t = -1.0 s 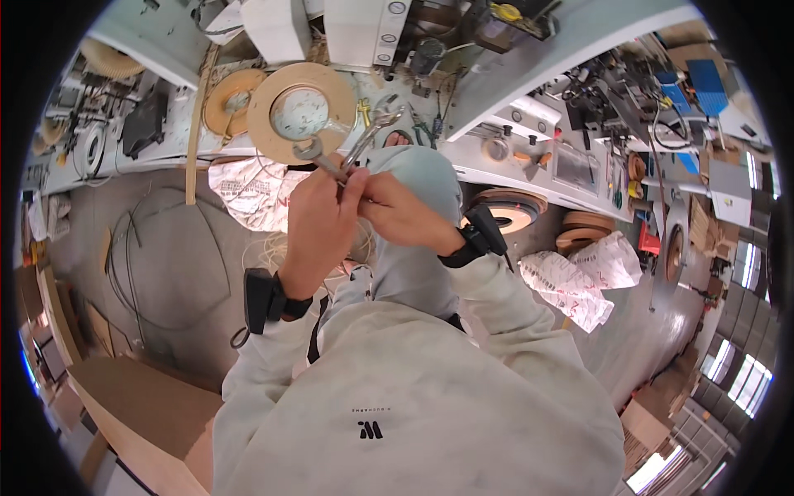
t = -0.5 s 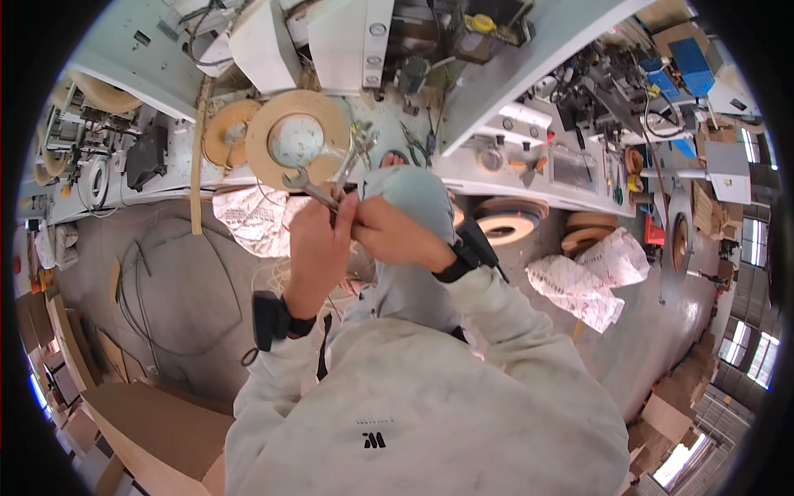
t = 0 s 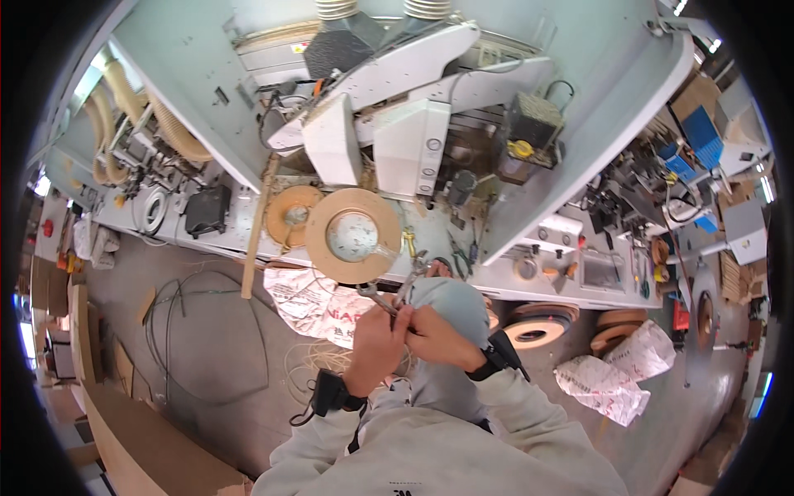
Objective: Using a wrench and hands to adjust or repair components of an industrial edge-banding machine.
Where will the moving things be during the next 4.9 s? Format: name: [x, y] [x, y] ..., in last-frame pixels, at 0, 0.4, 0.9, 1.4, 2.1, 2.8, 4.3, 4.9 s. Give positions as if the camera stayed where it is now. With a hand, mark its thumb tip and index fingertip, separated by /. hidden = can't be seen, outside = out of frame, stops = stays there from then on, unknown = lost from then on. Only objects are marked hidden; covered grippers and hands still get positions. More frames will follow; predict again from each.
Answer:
large silver open-end wrench: [381, 301] [393, 302] [356, 291] [355, 294] [493, 265] [520, 214] [513, 242] [544, 246]
slim shiny steel wrench: [408, 283] [400, 278] [390, 271] [385, 271] [352, 228] [443, 146] [355, 245] [365, 266]
left hand: [409, 308]/[400, 317] [406, 315]/[398, 316] [396, 299]/[384, 313] [392, 300]/[382, 313] [339, 257]/[353, 261] [431, 164]/[442, 171] [348, 263]/[355, 262] [357, 279]/[365, 284]
right hand: [400, 329]/[398, 326] [399, 335]/[396, 328] [388, 328]/[393, 331] [388, 330]/[393, 330] [506, 265]/[501, 285] [534, 236]/[523, 256] [525, 265]/[515, 279] [545, 286]/[544, 292]

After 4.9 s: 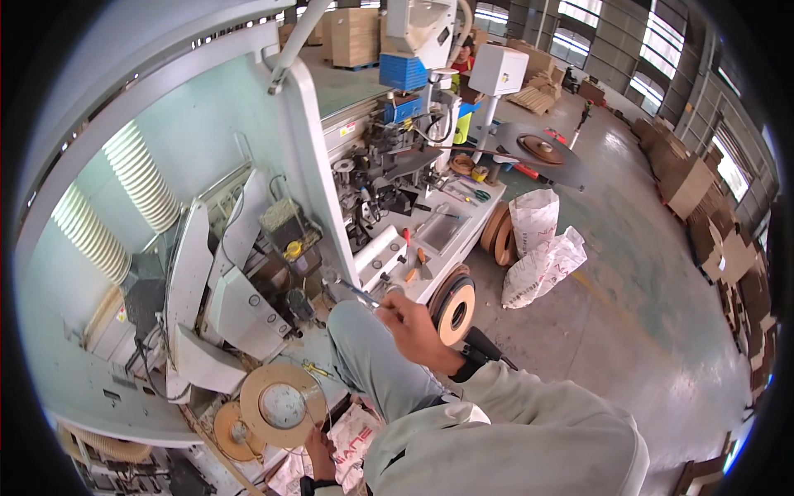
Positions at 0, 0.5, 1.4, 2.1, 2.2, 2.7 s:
large silver open-end wrench: [357, 293] [527, 169] [556, 172] [475, 214] [478, 214] [545, 178]
left hand: [315, 426]/[323, 423] [312, 422]/[316, 417] [317, 431]/[320, 425] [331, 433]/[333, 427] stops
right hand: [384, 309]/[389, 311] [522, 192]/[515, 197] [536, 188]/[529, 190] [495, 234]/[495, 231] [496, 235]/[495, 231] [532, 196]/[524, 195]

